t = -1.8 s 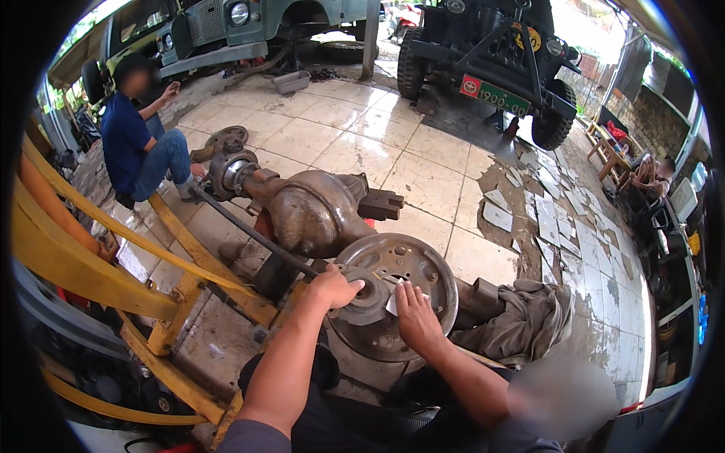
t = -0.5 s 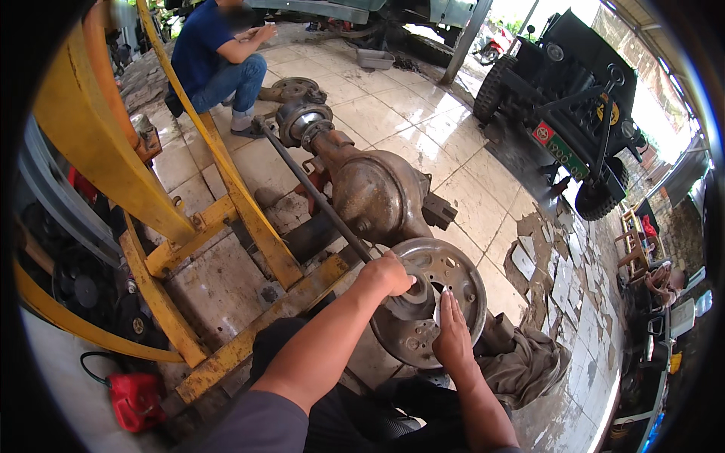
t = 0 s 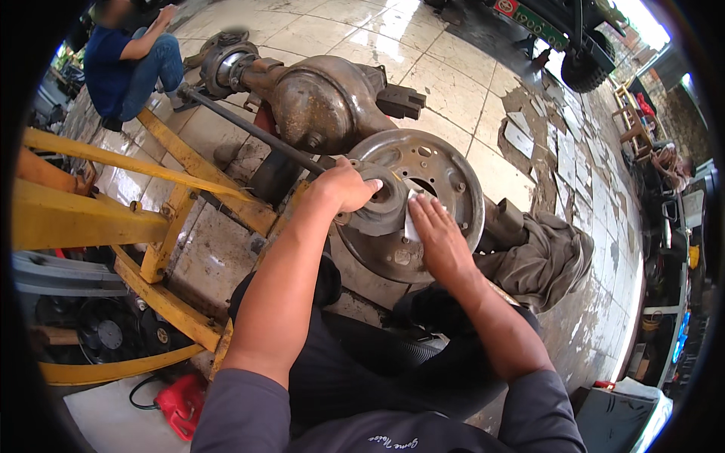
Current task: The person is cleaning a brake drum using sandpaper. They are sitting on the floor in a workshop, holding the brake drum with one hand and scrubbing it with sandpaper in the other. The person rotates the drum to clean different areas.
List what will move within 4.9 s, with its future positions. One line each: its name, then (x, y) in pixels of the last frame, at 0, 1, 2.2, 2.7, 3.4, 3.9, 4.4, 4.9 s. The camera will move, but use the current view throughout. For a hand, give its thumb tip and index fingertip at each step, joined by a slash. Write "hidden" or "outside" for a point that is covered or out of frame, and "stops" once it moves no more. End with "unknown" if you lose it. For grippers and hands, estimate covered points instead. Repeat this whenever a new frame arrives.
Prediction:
red sandpaper with white backing: (412, 217) (418, 211) (414, 209) (398, 225) (411, 209) (399, 221) (404, 224) (412, 254)
right hand: (432, 235)/(417, 202) (434, 228)/(423, 193) (428, 226)/(419, 192) (418, 235)/(408, 200) (423, 228)/(416, 194) (422, 232)/(413, 196) (426, 241)/(409, 207) (434, 256)/(416, 238)

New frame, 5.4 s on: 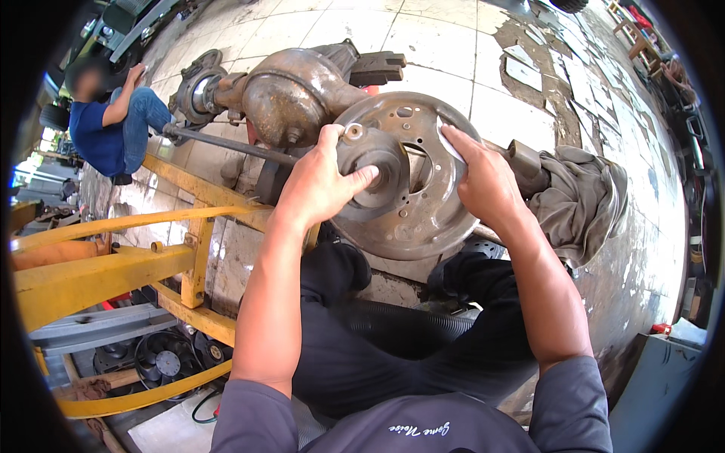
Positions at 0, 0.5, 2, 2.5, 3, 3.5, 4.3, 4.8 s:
small round grey mount with bolt flange: (369, 173) (368, 191) (256, 162) (294, 211) (278, 211) (252, 120) (268, 118) (256, 132)
red sandpaper with white backing: (449, 143) (397, 173) (440, 132) (455, 129) (463, 136) (459, 141) (468, 133) (444, 136)
left hand: (373, 173)/(341, 135) (366, 212)/(344, 166) (263, 163)/(259, 145) (292, 213)/(293, 212) (273, 214)/(276, 206) (253, 123)/(245, 112) (262, 114)/(233, 101) (376, 137)/(374, 142)
right hand: (470, 171)/(447, 131) (438, 197)/(403, 156) (472, 161)/(440, 128) (483, 152)/(453, 122) (487, 157)/(457, 128) (485, 161)/(455, 131) (492, 157)/(466, 125) (460, 151)/(449, 119)

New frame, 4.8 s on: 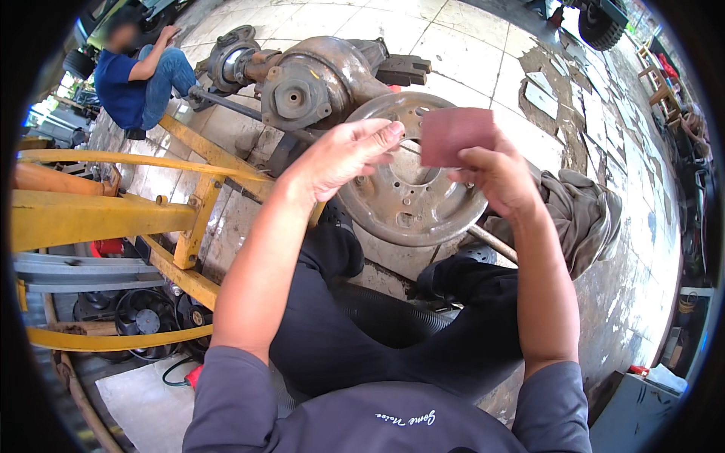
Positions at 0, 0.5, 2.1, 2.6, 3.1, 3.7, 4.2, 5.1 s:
large round rusty brake drum plate: (413, 170) (413, 170) (457, 91) (466, 134) (453, 154) (438, 161) stops
red sandpaper with white backing: (455, 137) (368, 106) (262, 57) (257, 60) (287, 59) (366, 79) (451, 151) (453, 199)
left hand: (396, 126)/(392, 132) (346, 101)/(353, 98) (270, 63)/(273, 63) (264, 63)/(265, 62) (290, 62)/(288, 59) (360, 88)/(358, 82) (420, 146)/(423, 139) (384, 160)/(367, 119)
right hand: (468, 152)/(462, 123) (409, 204)/(423, 165) (526, 49)/(526, 49) (537, 121)/(534, 121) (517, 161)/(510, 168) (505, 176)/(511, 198) (459, 173)/(460, 140) (436, 234)/(446, 197)

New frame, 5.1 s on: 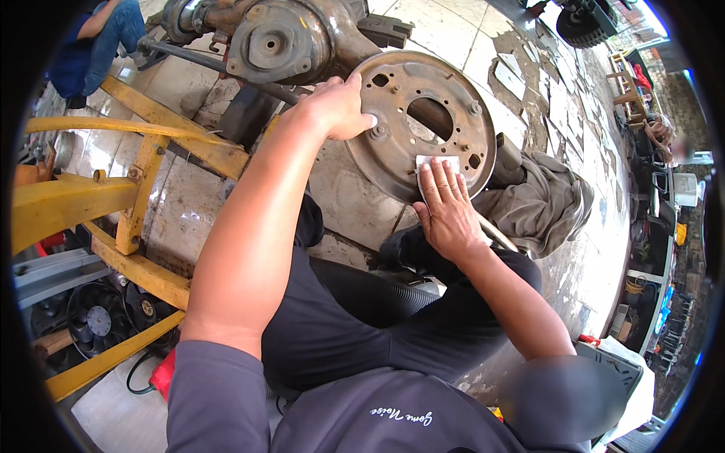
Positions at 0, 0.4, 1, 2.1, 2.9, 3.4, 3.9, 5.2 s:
red sandpaper with white backing: (437, 169) (461, 168) (434, 180) (438, 165) (432, 142) (438, 161) (436, 154) (438, 149)
left hand: (367, 122)/(347, 74) (366, 126)/(346, 110) (357, 129)/(341, 95) (362, 127)/(345, 112) (361, 125)/(346, 112) (352, 120)/(342, 100) (354, 120)/(338, 93) (350, 117)/(339, 106)
right hand: (417, 204)/(428, 166) (434, 196)/(446, 164) (428, 202)/(439, 172) (425, 193)/(430, 155) (426, 169)/(427, 139) (427, 182)/(427, 153) (427, 180)/(428, 150) (424, 173)/(429, 145)

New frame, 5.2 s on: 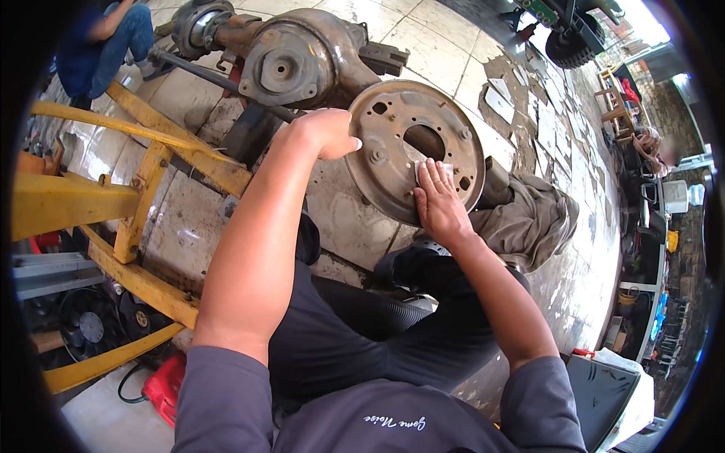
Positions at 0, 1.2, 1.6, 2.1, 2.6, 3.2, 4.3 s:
red sandpaper with white backing: (432, 173) (424, 176) (423, 176) (420, 179) (421, 180) (433, 175) (428, 194)
left hand: (352, 141)/(342, 131) (347, 148)/(340, 120) (345, 147)/(336, 118) stops
right hand: (418, 195)/(423, 169) (410, 192)/(414, 171) (409, 198)/(410, 173) (414, 202)/(410, 175) (417, 204)/(414, 176) (422, 201)/(422, 174) (416, 220)/(421, 188)

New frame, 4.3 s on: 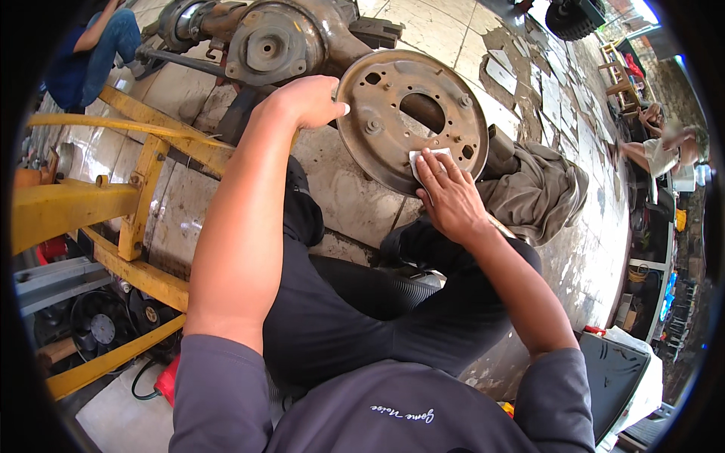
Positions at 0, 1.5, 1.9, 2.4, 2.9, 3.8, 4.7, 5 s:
red sandpaper with white backing: (428, 164) (457, 152) (455, 136) (422, 164) (435, 182) (427, 151) (392, 151) (415, 143)
left hand: (344, 112)/(332, 85) (448, 160)/(434, 131) (447, 150)/(438, 121) (349, 113)/(332, 90) (344, 113)/(328, 88) (344, 117)/(328, 95) (338, 112)/(325, 89) (337, 110)/(325, 89)
right hand: (418, 193)/(421, 158) (482, 128)/(456, 125) (466, 126)/(449, 123) (418, 154)/(425, 158) (431, 166)/(437, 170) (425, 152)/(430, 150) (405, 150)/(396, 147) (418, 144)/(409, 140)

